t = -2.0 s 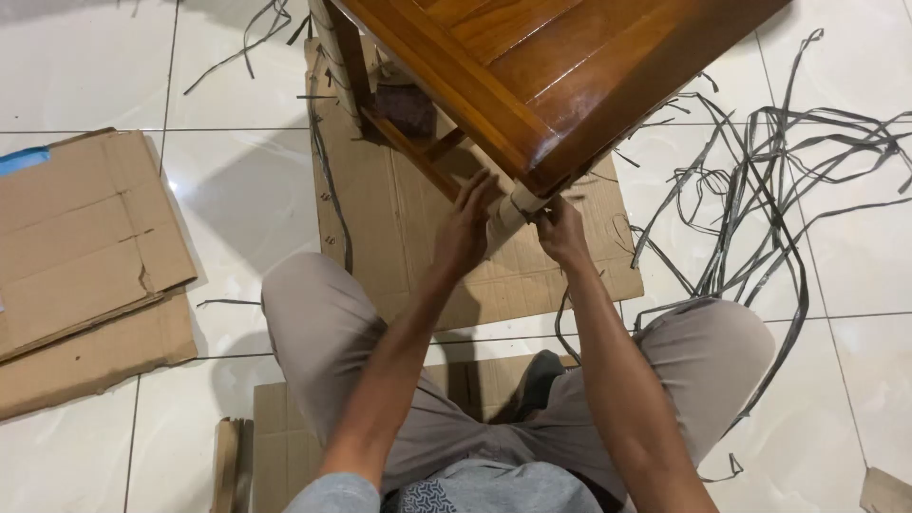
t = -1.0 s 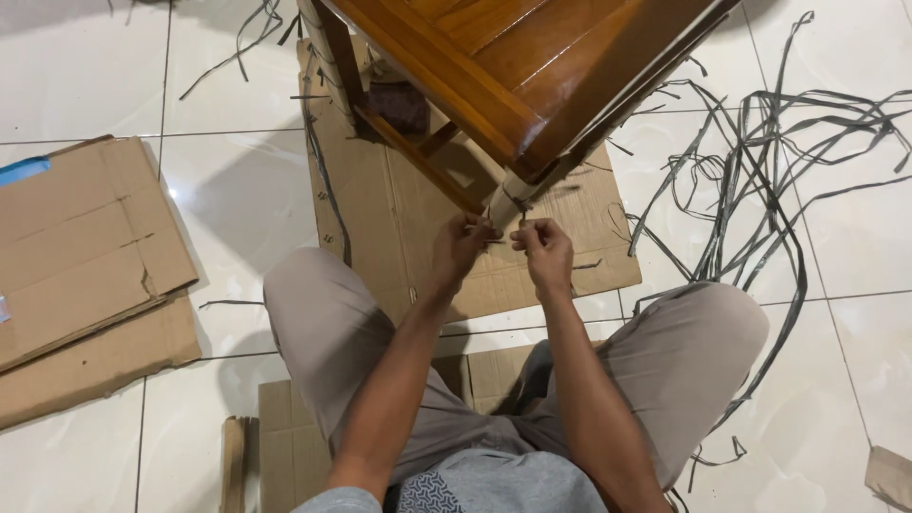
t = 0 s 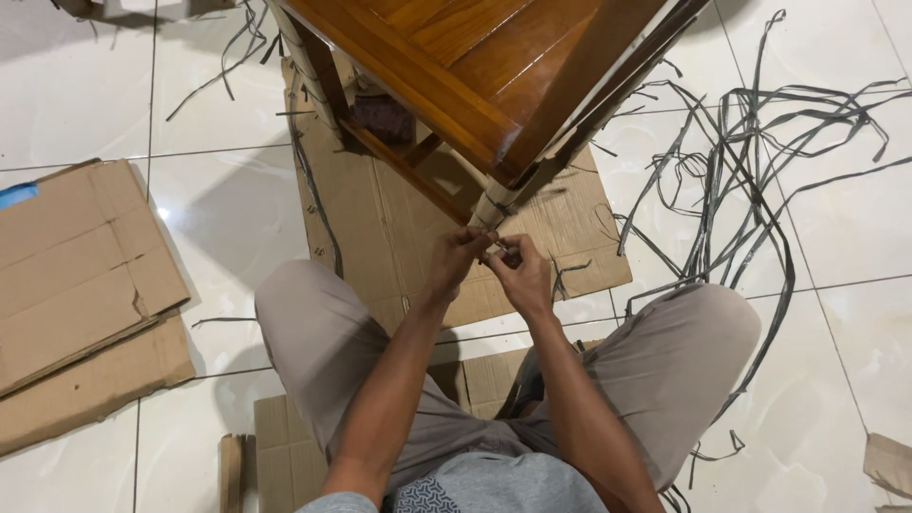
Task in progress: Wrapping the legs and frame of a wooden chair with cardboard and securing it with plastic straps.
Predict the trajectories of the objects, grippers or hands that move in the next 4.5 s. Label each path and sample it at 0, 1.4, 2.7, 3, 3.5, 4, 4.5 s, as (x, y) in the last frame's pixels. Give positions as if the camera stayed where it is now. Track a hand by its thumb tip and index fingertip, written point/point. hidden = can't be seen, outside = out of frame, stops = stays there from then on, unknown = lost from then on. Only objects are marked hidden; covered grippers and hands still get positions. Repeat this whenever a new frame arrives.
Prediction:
short black plastic strap: (493, 242) (491, 225) (487, 221) (483, 222) (485, 223) (489, 215) (492, 211)
left hand: (494, 238)/(491, 242) (480, 244)/(482, 237) (482, 229)/(483, 230) (485, 227)/(484, 229) (489, 228)/(484, 232) (478, 226)/(479, 226) (475, 229)/(486, 220)
right hand: (488, 257)/(500, 245) (510, 230)/(490, 229) (498, 225)/(498, 223) (499, 229)/(495, 227) (500, 230)/(494, 226) (506, 219)/(507, 217) (515, 216)/(517, 213)

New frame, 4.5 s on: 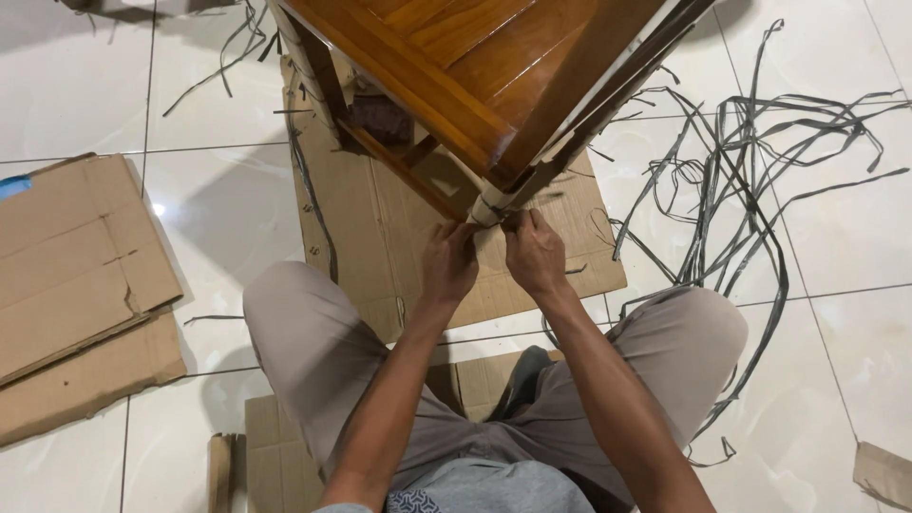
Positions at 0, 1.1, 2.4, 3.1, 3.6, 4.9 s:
right hand: (510, 229)/(513, 225) (509, 234)/(503, 229) (482, 236)/(482, 237) (485, 239)/(482, 234) (485, 243)/(482, 236) (490, 236)/(485, 231)

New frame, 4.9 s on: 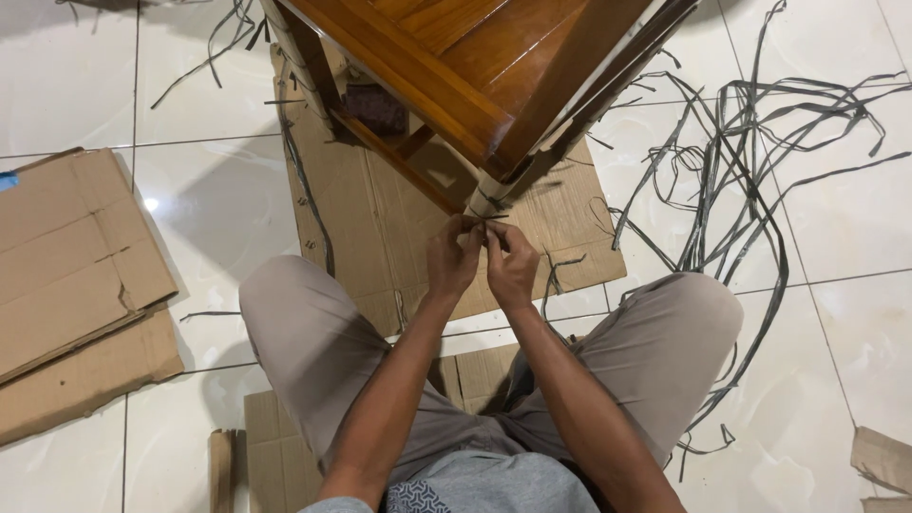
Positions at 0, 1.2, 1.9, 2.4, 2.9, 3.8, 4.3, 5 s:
short black plastic strap: (484, 219) (483, 221) (483, 225) (482, 221) (483, 226) (483, 230) (507, 221) (507, 221)
left hand: (479, 228)/(482, 225) (475, 231)/(479, 225) (476, 229)/(478, 226) (471, 224)/(474, 220) (487, 227)/(488, 236) (482, 230)/(479, 238) (480, 268)/(479, 272) (511, 314)/(513, 298)
right hand: (491, 231)/(486, 225) (488, 231)/(484, 229) (491, 234)/(493, 231) (500, 235)/(504, 238) (495, 241)/(497, 242) (493, 260)/(493, 264) (508, 277)/(509, 283) (552, 281)/(554, 281)

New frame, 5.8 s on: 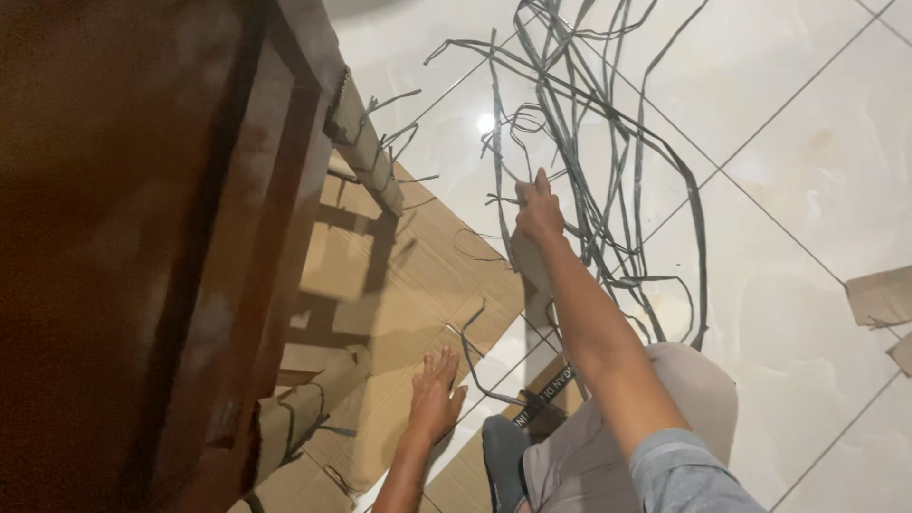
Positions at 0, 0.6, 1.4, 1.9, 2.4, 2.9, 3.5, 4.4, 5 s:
short black plastic strap: hidden (502, 235) (417, 348) (417, 360) (390, 353) (359, 339) (363, 340) (381, 359) (378, 367)
long frayed grey plastic strap: (499, 154) (490, 164) (424, 299) stops
left hand: (463, 390)/(456, 355) (459, 375)/(454, 352) (424, 349)/(428, 348) (409, 350)/(408, 351) (356, 363)/(365, 369) (306, 373)/(287, 357) (349, 358)/(349, 354) (384, 350)/(383, 343) (377, 353)/(384, 358)
right hand: (536, 218)/(518, 187) (501, 244)/(497, 226) (426, 353)/(430, 350) (425, 383)/(434, 363) (420, 352)/(430, 356) (374, 299)/(392, 304) (377, 323)/(394, 330) (385, 372)/(385, 376) (389, 377)/(381, 382)

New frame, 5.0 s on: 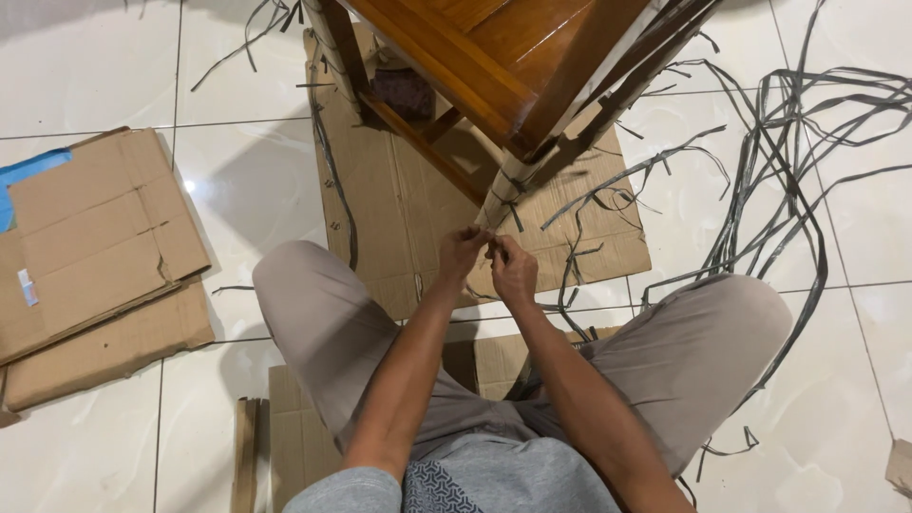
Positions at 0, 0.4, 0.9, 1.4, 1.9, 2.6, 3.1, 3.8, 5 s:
short black plastic strap: (489, 239) (486, 238) (499, 229) (495, 228) stops
left hand: (491, 233)/(489, 242) (492, 233)/(490, 241) (478, 232)/(483, 234) (489, 234)/(488, 231) (483, 218)/(487, 225) (490, 229)/(492, 225) (482, 230)/(480, 233) (472, 224)/(470, 229) (482, 238)/(491, 238)
right hand: (498, 247)/(491, 245) (491, 249)/(487, 250) (491, 224)/(494, 225) (500, 233)/(497, 228) (499, 232)/(496, 229) (498, 230)/(494, 228) (492, 235)/(492, 230) (512, 228)/(519, 227) (496, 231)/(494, 228)

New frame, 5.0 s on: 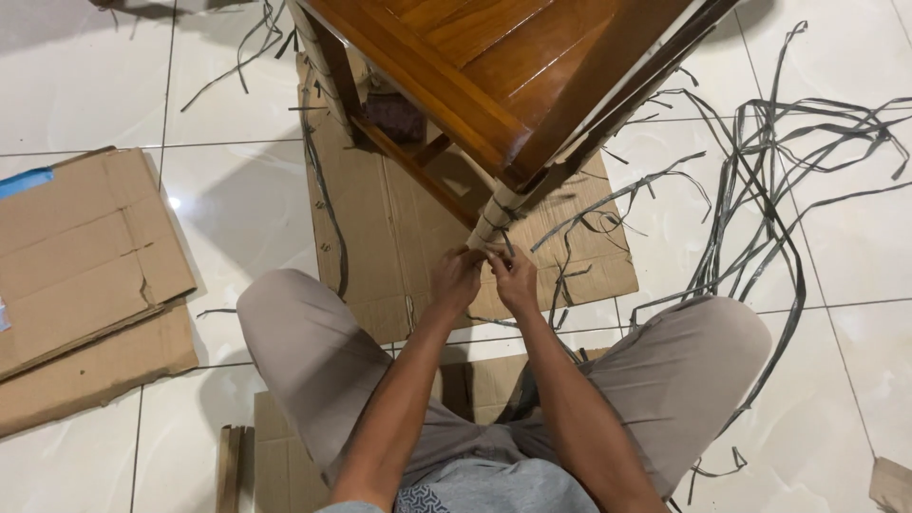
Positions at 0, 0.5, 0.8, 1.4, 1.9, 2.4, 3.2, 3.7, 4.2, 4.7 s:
left hand: (477, 263)/(485, 262) (478, 245)/(475, 253) (471, 238)/(476, 251) (480, 242)/(478, 251) (478, 243)/(479, 253) (473, 245)/(478, 256) (476, 258)/(479, 254) stops
right hand: (491, 255)/(488, 252) (487, 255)/(484, 250) (484, 255)/(483, 251) (490, 258)/(485, 249) (487, 252)/(489, 252) (486, 260)/(482, 252) (486, 261)/(484, 258) (504, 257)/(508, 253) (507, 249)/(504, 253) (509, 244)/(507, 247)

